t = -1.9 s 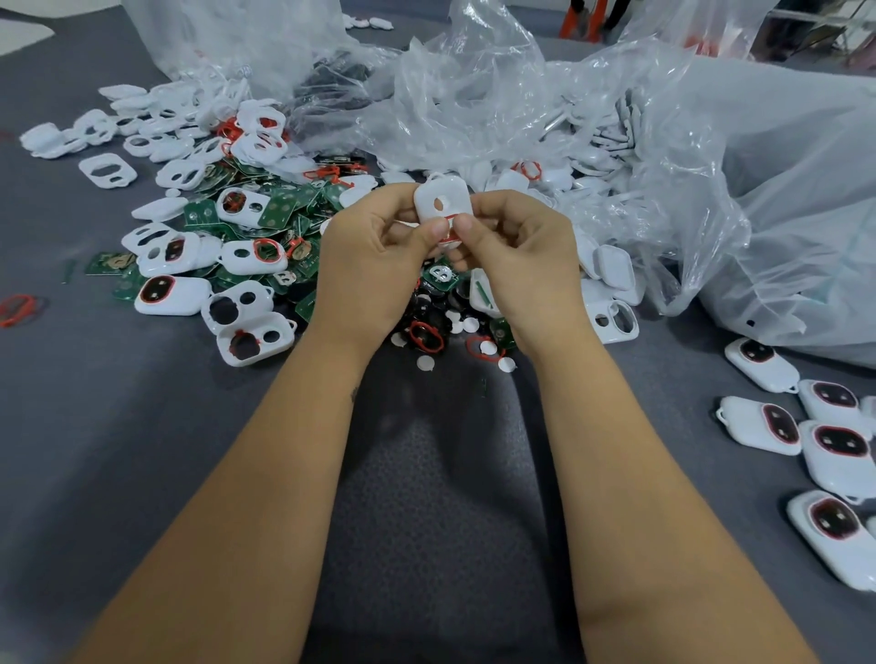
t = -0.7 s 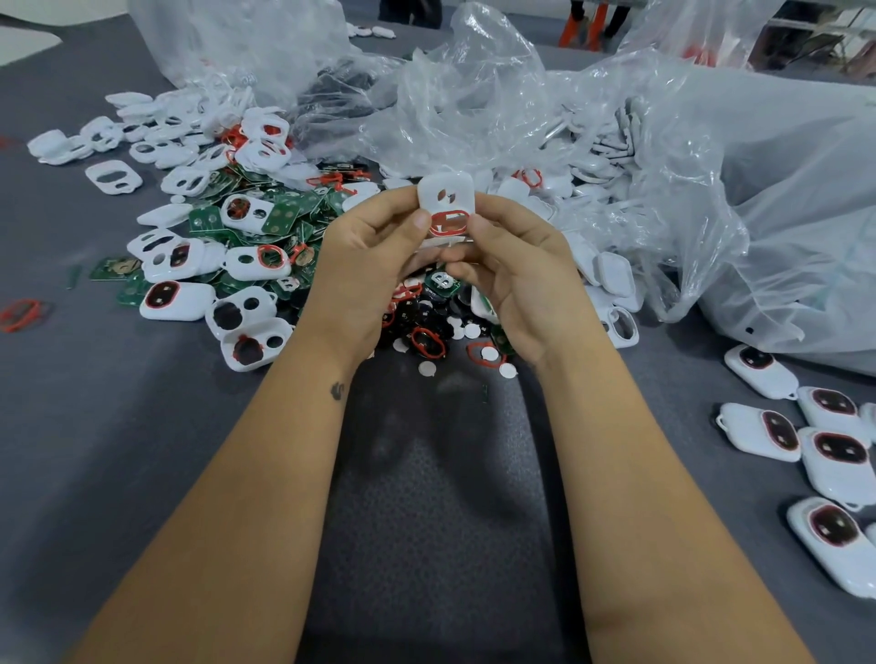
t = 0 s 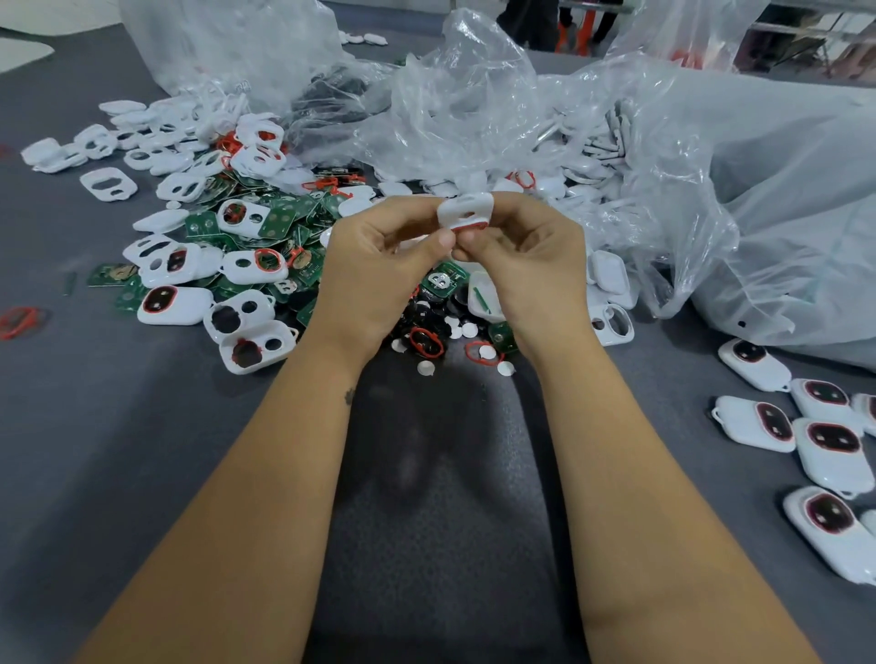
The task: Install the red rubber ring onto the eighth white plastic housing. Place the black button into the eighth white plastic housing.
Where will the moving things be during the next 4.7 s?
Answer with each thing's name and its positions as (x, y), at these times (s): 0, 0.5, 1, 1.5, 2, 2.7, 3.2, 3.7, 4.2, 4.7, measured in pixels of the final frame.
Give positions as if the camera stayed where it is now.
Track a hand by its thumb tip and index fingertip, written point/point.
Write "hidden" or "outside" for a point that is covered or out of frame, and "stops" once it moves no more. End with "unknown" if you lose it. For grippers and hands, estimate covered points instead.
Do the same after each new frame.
white plastic housing: (465, 211) (448, 206) (426, 202) (365, 202) (395, 212) (427, 218) (425, 217) (428, 220) (428, 212) (420, 214)
red rubber ring: (469, 226) (454, 225) (415, 217) (381, 211) (407, 232) (436, 230) (433, 228) (436, 238) hidden hidden
black oval button: hidden hidden hidden hidden (466, 230) (468, 198) (473, 211) (463, 211) (440, 221) (440, 221)
left hand: (449, 237)/(457, 198) (441, 231)/(451, 200) (433, 214)/(449, 228) (366, 202)/(384, 210) (396, 211)/(407, 221) (412, 220)/(435, 221) (419, 221)/(434, 221) (425, 218)/(440, 233) (425, 219)/(428, 236) (430, 238)/(436, 223)
right hand: (460, 239)/(459, 210) (439, 238)/(442, 213) (438, 243)/(427, 235) (444, 303)/(458, 287) (483, 219)/(469, 229) (486, 197)/(471, 204) (490, 210)/(480, 214) (480, 211)/(471, 214) (445, 239)/(438, 229) (449, 233)/(444, 224)

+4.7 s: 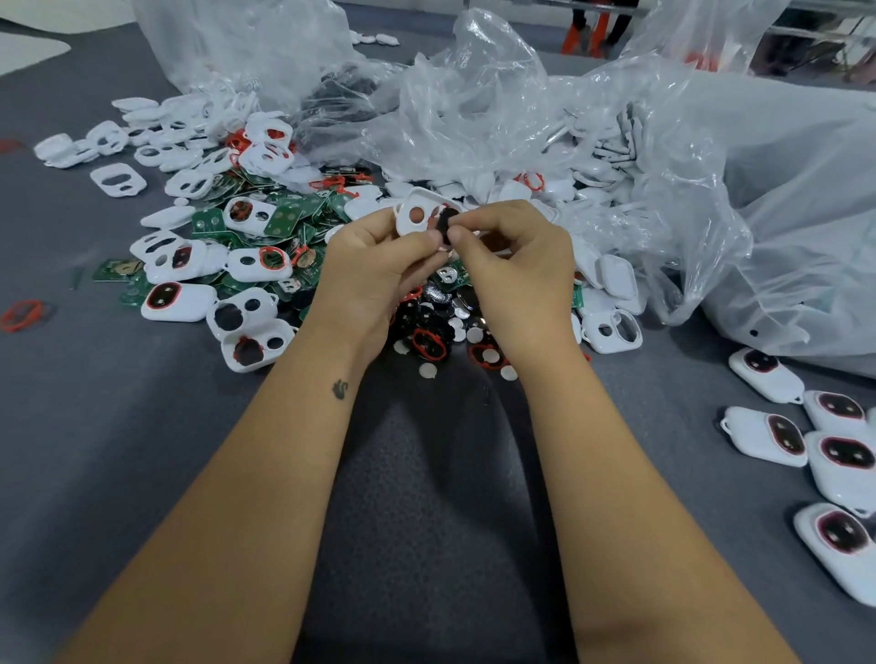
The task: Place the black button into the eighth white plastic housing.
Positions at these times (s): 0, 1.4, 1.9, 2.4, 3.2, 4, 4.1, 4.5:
white plastic housing: (426, 215) (454, 206) (453, 212) (457, 225) (433, 234) (395, 211) (395, 210) (431, 215)
black oval button: (446, 222) (454, 224) (444, 228) (447, 243) (437, 243) hidden hidden hidden
left hand: (436, 239)/(442, 224) (440, 235)/(448, 212) (433, 231)/(436, 222) (442, 248)/(443, 237) (423, 216)/(446, 235) (385, 215)/(404, 235) (385, 213)/(403, 236) (420, 226)/(437, 235)
right hand: (455, 234)/(449, 225) (460, 231)/(456, 219) (457, 231)/(448, 242) (459, 237)/(465, 262) (456, 250)/(431, 204) (450, 315)/(430, 289) (439, 319)/(419, 285) (444, 233)/(445, 227)

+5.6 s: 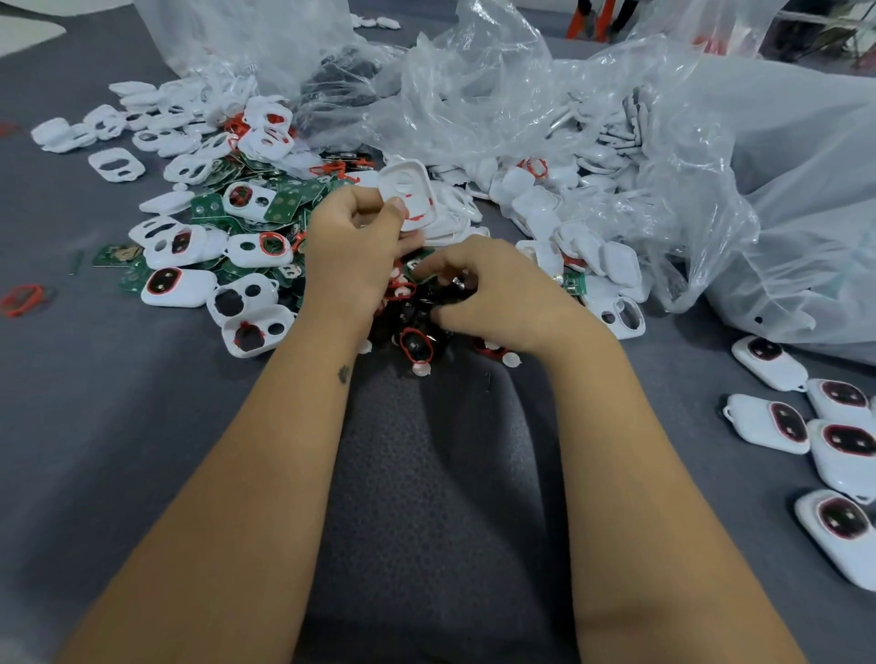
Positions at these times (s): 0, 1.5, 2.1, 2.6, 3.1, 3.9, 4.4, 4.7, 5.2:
white plastic housing: (408, 194) (435, 200) (453, 191) (449, 195) (457, 198) (435, 205) (452, 219) (445, 209) (414, 199)
red rubber ring: (415, 211) (436, 216) hidden hidden hidden hidden hidden hidden (418, 216)
black oval button: hidden (464, 221) (459, 217) (455, 213) (450, 219) (436, 228) (451, 238) (447, 227) (435, 202)
left hand: (396, 205)/(402, 211) (422, 217)/(441, 213) (444, 222)/(455, 199) (432, 224)/(455, 203) (439, 232)/(464, 201) (422, 216)/(439, 208) (445, 235)/(459, 215) (435, 228)/(443, 213) (395, 194)/(417, 202)
right hand: (438, 310)/(410, 281) (469, 222)/(463, 215) (465, 213)/(450, 201) (453, 223)/(450, 180) (457, 212)/(466, 210) (445, 219)/(456, 170) (457, 227)/(462, 244) (469, 220)/(451, 220) (445, 208)/(447, 212)

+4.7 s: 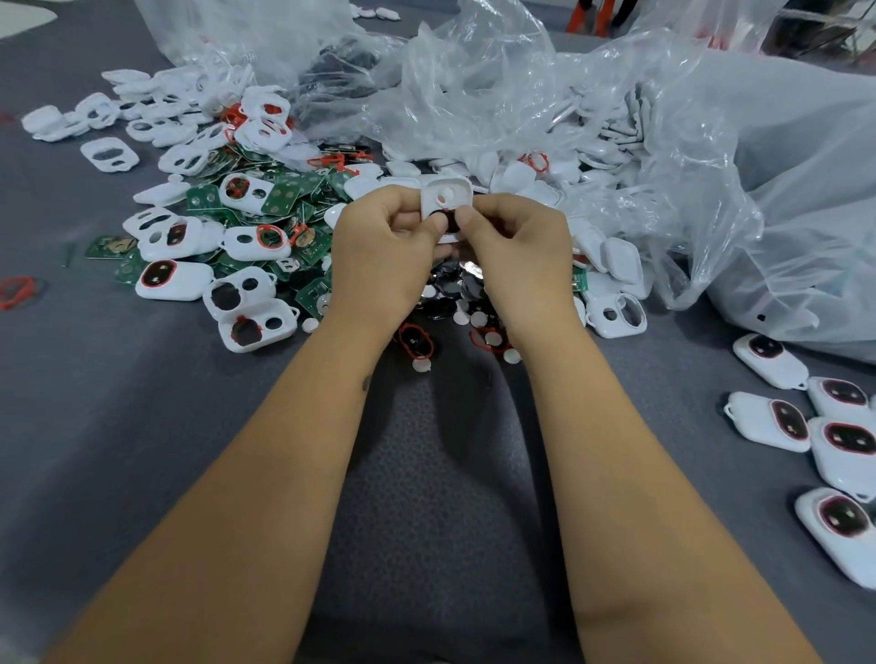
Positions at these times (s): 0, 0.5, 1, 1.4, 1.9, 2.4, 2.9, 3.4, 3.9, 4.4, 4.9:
white plastic housing: (446, 203) (415, 192) (383, 184) (408, 188) (385, 176) (392, 184) (431, 195) (435, 193) (436, 206) (434, 204) (442, 203)
red rubber ring: hidden (418, 209) (388, 200) (412, 206) (392, 194) (401, 200) (434, 213) (435, 211) (437, 225) (441, 216) (444, 217)
black oval button: (448, 220) (437, 195) hidden hidden hidden hidden hidden hidden hidden hidden hidden
black oval button: hidden hidden (443, 303) (437, 234) (456, 268) (434, 239) (459, 199) (459, 203) (474, 195) (473, 193) (453, 213)
left hand: (436, 221)/(444, 207) (396, 186)/(418, 195) (372, 200)/(388, 186) (397, 208)/(411, 194) (380, 199)/(395, 184) (390, 204)/(383, 170) (427, 209)/(429, 185) (420, 203)/(426, 184) (421, 215)/(421, 199) (434, 214)/(414, 210) (429, 204)/(448, 205)
right hand: (471, 214)/(452, 214) (447, 201)/(448, 205) (441, 326)/(430, 306) (449, 240)/(429, 229) (447, 289)/(418, 270) (445, 237)/(429, 235) (471, 216)/(470, 191) (469, 225)/(469, 192) (478, 223)/(484, 196) (476, 198)/(479, 181) (474, 209)/(463, 203)

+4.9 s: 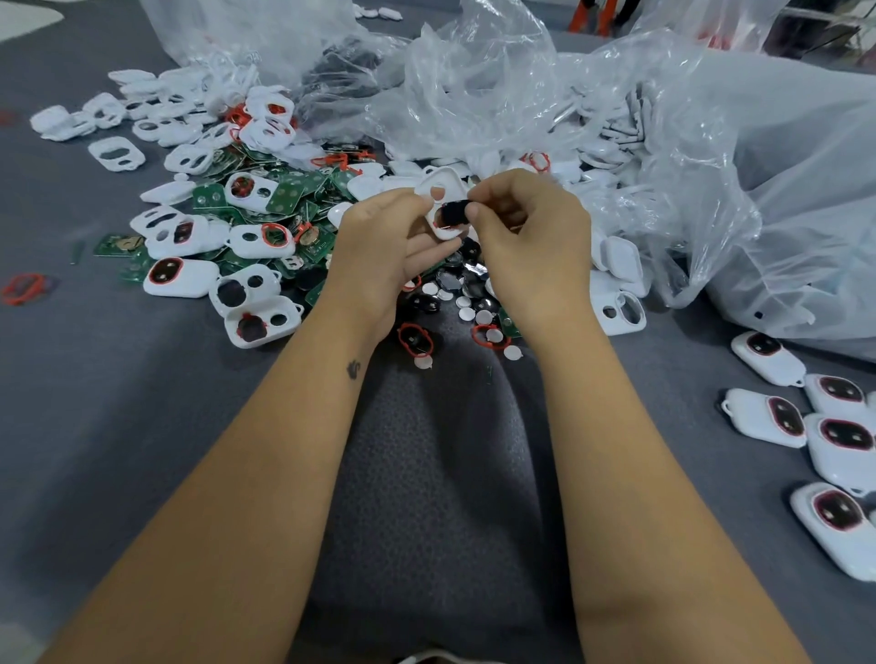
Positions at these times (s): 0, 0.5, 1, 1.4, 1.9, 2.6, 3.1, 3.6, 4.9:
white plastic housing: (443, 203) (455, 202) (456, 197) (455, 204) (453, 207) (456, 209) (458, 182) (465, 191) (473, 184)
red rubber ring: (446, 216) hidden hidden hidden hidden hidden hidden (463, 208) (473, 201)
black oval button: (454, 212) (457, 219) (458, 214) (454, 220) (452, 223) (456, 223) (459, 216) (463, 208) (473, 201)
left hand: (431, 203)/(450, 204) (444, 209)/(467, 203) (443, 221)/(455, 189) (443, 224)/(455, 206) (442, 230)/(451, 215) (445, 233)/(450, 219) (450, 224)/(451, 200) (439, 206)/(448, 182) (448, 205)/(454, 186)
right hand: (475, 208)/(464, 203) (476, 209)/(469, 203) (470, 212)/(462, 207) (464, 215)/(462, 217) (465, 216)/(470, 227) (467, 222)/(467, 215) (448, 211)/(440, 196) (478, 216)/(458, 193) (498, 197)/(470, 197)

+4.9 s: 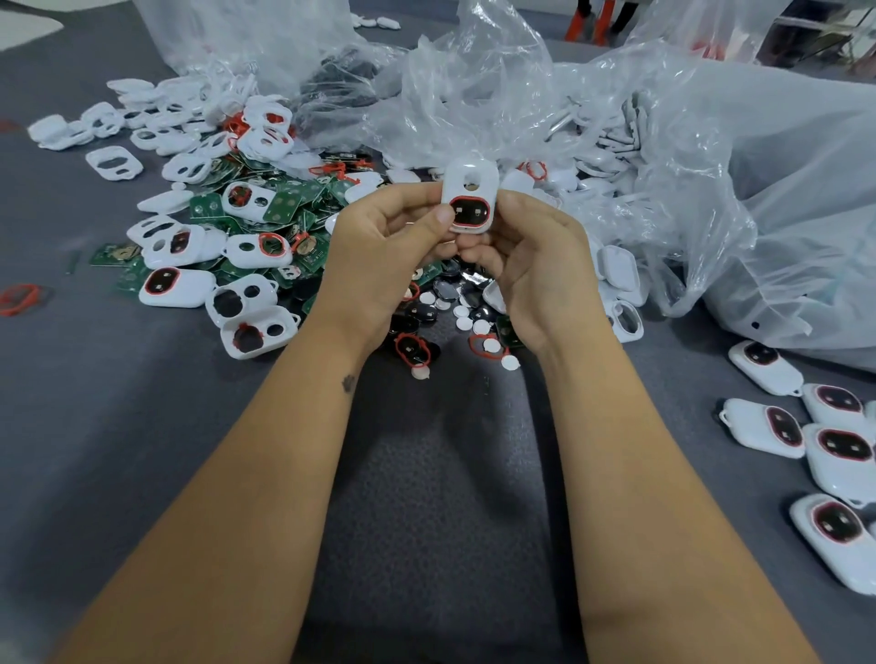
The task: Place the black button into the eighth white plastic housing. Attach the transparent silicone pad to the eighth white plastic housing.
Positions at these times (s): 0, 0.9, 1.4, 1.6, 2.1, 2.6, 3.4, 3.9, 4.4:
white plastic housing: (469, 194) (459, 209) (458, 219) (453, 228) (463, 195) (475, 176) (286, 169) (279, 174) (351, 175)
black oval button: (469, 211) (460, 210) (458, 210) (455, 220) (460, 206) (466, 191) (303, 167) (296, 172) (367, 177)
left hand: (444, 215)/(451, 196) (438, 206)/(454, 214) (435, 206)/(447, 209) (444, 217)/(453, 224) (460, 227)/(457, 197) (420, 197)/(426, 193) (305, 178)/(308, 171) (293, 181)/(295, 174) (366, 180)/(332, 149)
right hand: (494, 207)/(467, 206) (474, 204)/(456, 219) (474, 204)/(466, 206) (464, 226)/(471, 205) (471, 213)/(465, 181) (474, 211)/(475, 198) (431, 244)/(409, 234) (422, 216)/(419, 213) (443, 173)/(457, 127)

